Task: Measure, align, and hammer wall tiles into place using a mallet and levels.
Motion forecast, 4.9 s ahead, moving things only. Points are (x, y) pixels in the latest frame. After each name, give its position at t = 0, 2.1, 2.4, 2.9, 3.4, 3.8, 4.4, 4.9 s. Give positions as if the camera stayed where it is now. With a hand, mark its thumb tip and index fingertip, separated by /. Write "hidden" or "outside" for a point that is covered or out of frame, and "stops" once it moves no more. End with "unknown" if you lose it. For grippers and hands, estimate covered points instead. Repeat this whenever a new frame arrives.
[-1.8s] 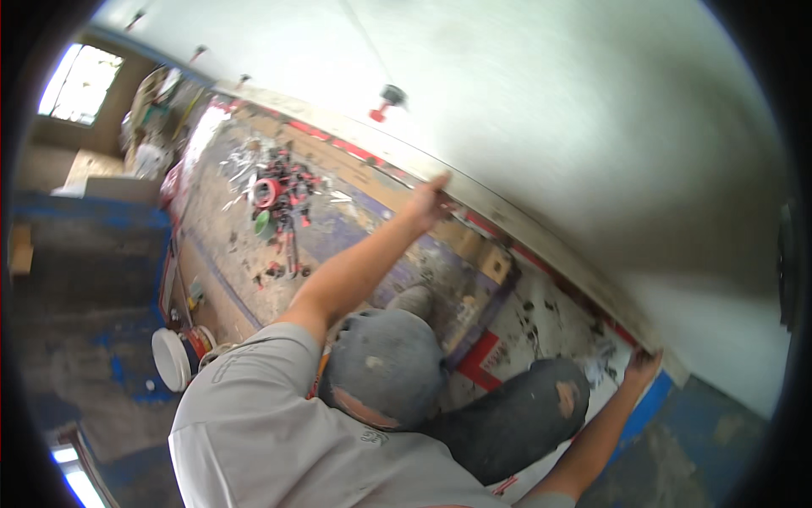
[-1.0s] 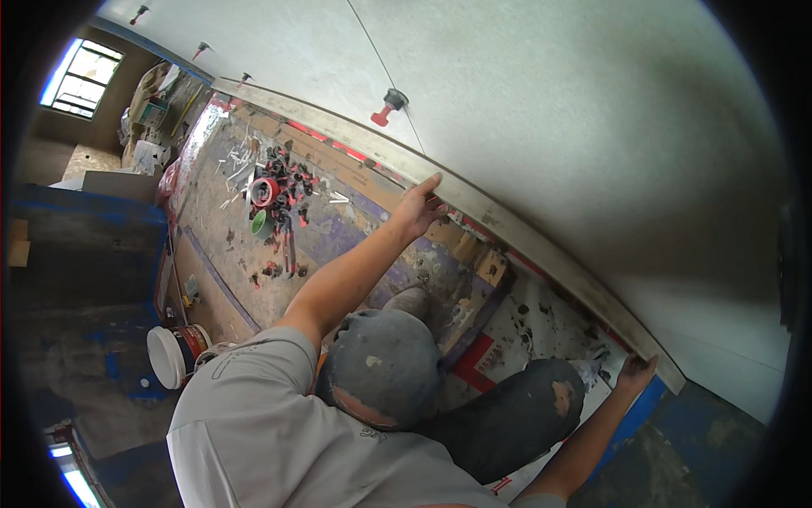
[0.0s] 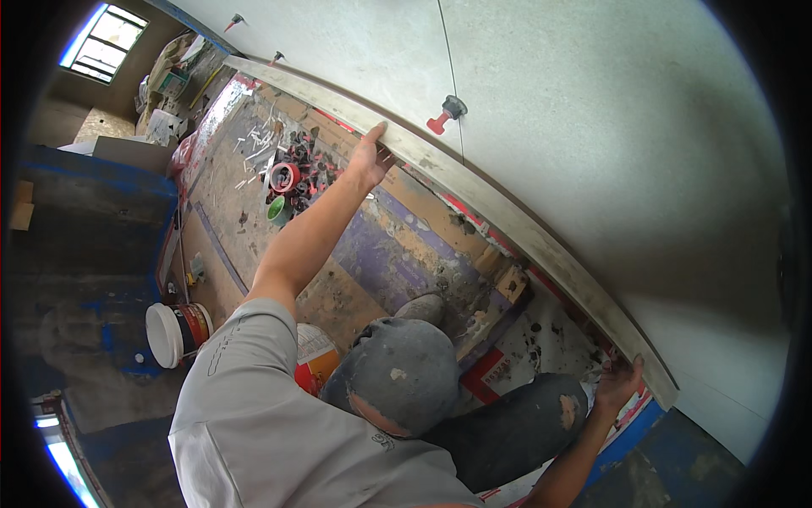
long aluminum straightedge: (463, 182) (496, 197) (501, 201) (495, 194) (560, 272) (569, 271) (550, 253) (516, 307)
left hand: (383, 126)/(390, 129) (402, 121)/(412, 123) (408, 125)/(418, 127) (410, 126)/(420, 124) (399, 141)/(411, 143) (430, 143)/(437, 148) (436, 143)/(442, 147) (348, 181)/(369, 185)
right hand: (642, 357)/(634, 348) (657, 361)/(653, 354) (663, 376)/(659, 366) (671, 379)/(663, 370) (654, 377)/(649, 368) (653, 374)/(647, 369) (656, 374)/(652, 368) (660, 413)/(651, 408)

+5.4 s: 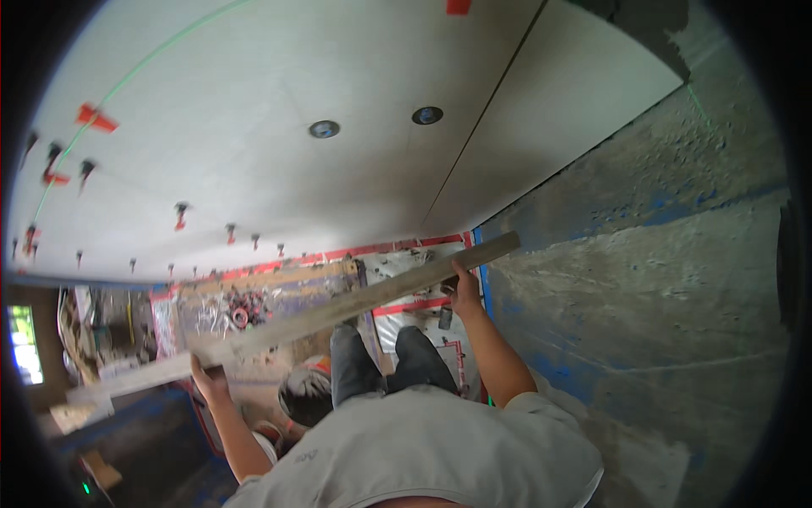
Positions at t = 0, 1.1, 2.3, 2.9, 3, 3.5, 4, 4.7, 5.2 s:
long aluminum straightedge: (311, 320) (215, 155) (225, 130) (200, 253) (194, 283) (170, 504) outside hidden outside
left hand: (191, 359)/(195, 347) (105, 230)/(118, 217) (99, 213)/(115, 197) (83, 288)/(96, 263) (67, 314)/(78, 290) unknown
right hand: (449, 262)/(444, 265) (565, 110)/(553, 119) (568, 88)/(560, 85) (493, 217)/(485, 213) (468, 239)/(458, 235) (422, 324)/(430, 326) (430, 324)/(438, 325) (343, 374)/(335, 358) (344, 406)/(351, 384)

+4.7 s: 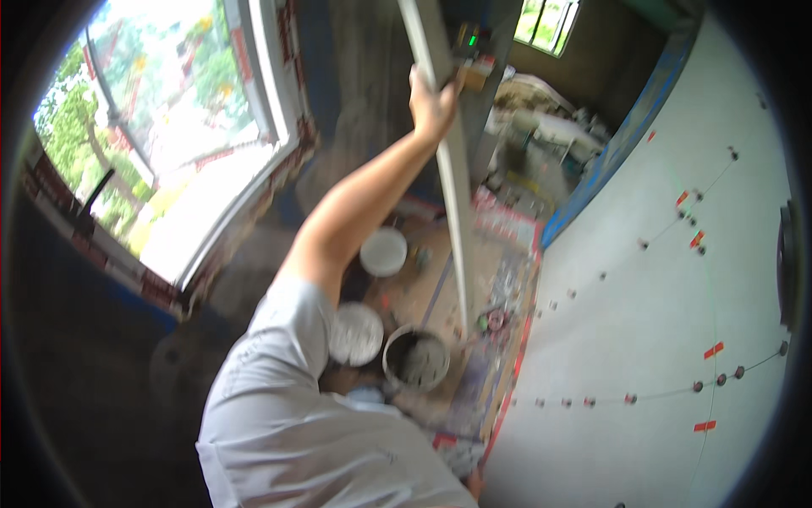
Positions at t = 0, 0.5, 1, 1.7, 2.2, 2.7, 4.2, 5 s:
long aluminum straightedge: (445, 127) (399, 130) (382, 185) (361, 182) (365, 152) (368, 154) (436, 270) (436, 270)
left hand: (457, 82)/(436, 65) (413, 114)/(402, 111) (398, 134)/(392, 137) (382, 159)/(372, 169) (378, 143)/(371, 142) (384, 138)/(368, 143) unknown
right hand: (481, 474)/(490, 469) (463, 468)/(470, 474) (453, 490)/(447, 498) (453, 488)/(448, 491) (480, 452)/(477, 456) (429, 507)/outside outside (565, 377)/(568, 372)

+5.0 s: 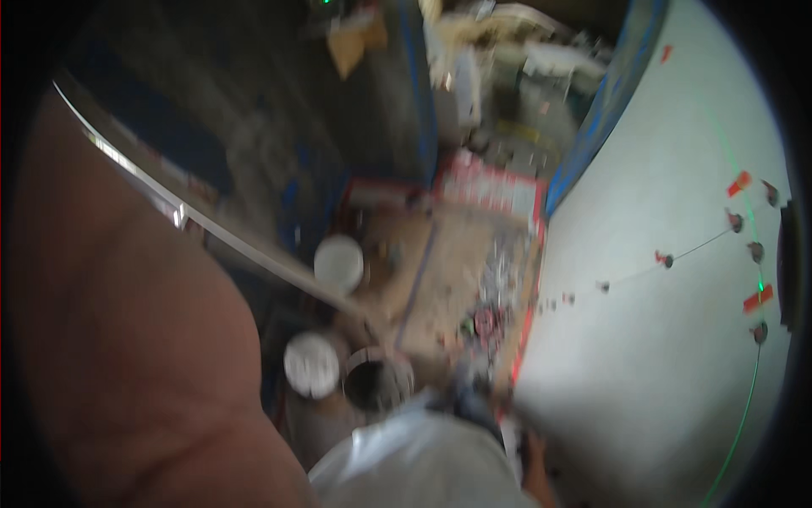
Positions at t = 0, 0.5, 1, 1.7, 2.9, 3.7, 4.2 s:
putty knife with wide bluish blade: (370, 264) (370, 264) (370, 264) (359, 257) (375, 244) stops
right hand: (507, 434)/(515, 423) (478, 324)/(480, 327) (424, 341)/(424, 344) (424, 352)/(425, 356) (422, 345)/(422, 350) stops

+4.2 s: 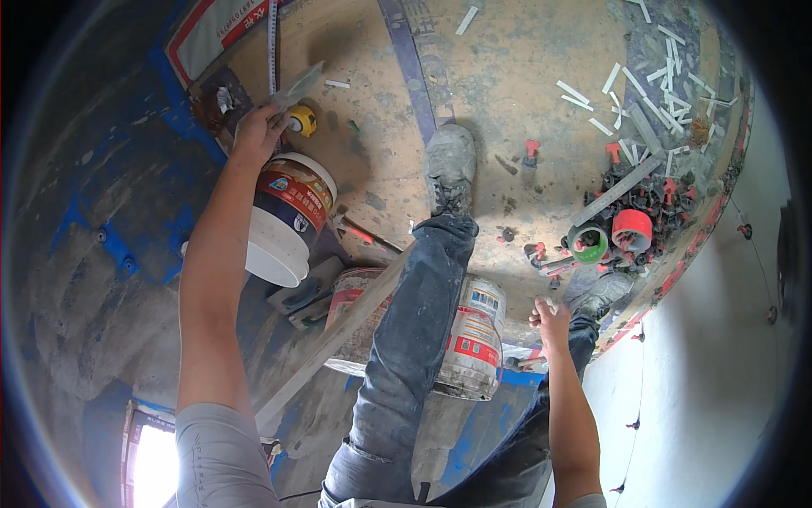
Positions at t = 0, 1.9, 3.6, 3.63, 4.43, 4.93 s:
putty knife with wide bluish blade: (296, 91) (291, 70) hidden hidden hidden hidden
left hand: (275, 100)/(277, 97) (367, 399)/(374, 392) outside outside (458, 495)/(451, 491) (481, 426)/(473, 425)
right hand: (539, 300)/(538, 305) (598, 467)/(594, 463) (400, 461)/(397, 462) (404, 464)/(402, 466) (444, 466)/(438, 462) (516, 433)/(512, 431)

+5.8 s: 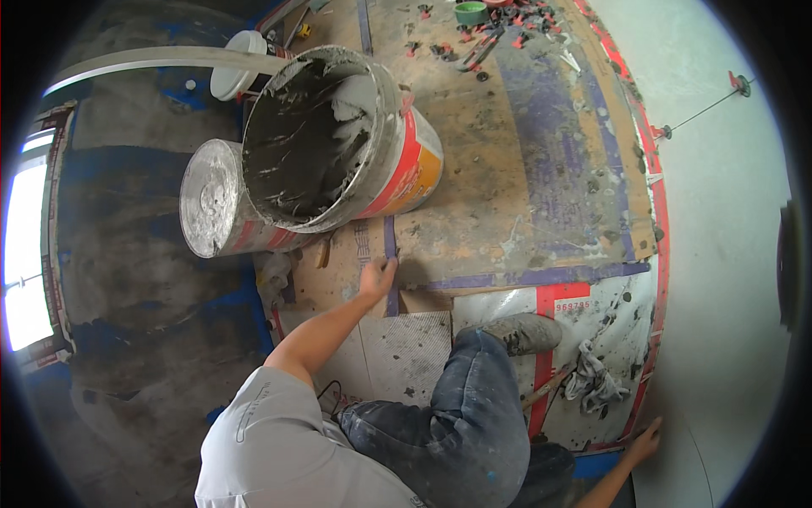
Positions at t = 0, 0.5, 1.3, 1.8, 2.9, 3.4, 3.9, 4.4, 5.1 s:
mortar-stained gray scraper: (325, 250) hidden hidden (534, 317) (621, 452) (629, 432) (627, 430) (629, 428) (633, 452)
left hand: (394, 261)/(387, 269) (317, 239)/(304, 237) (393, 295)/(387, 292) (498, 323)/(491, 315) (574, 440)/(578, 428) (574, 427)/(576, 416) outside outside (639, 420)/(617, 425)
right hand: (656, 424)/(654, 430) outside outside outside (606, 443)/(616, 443) (610, 423)/(622, 423) (611, 417)/(621, 416) (612, 418)/(623, 416) (605, 447)/(616, 441)

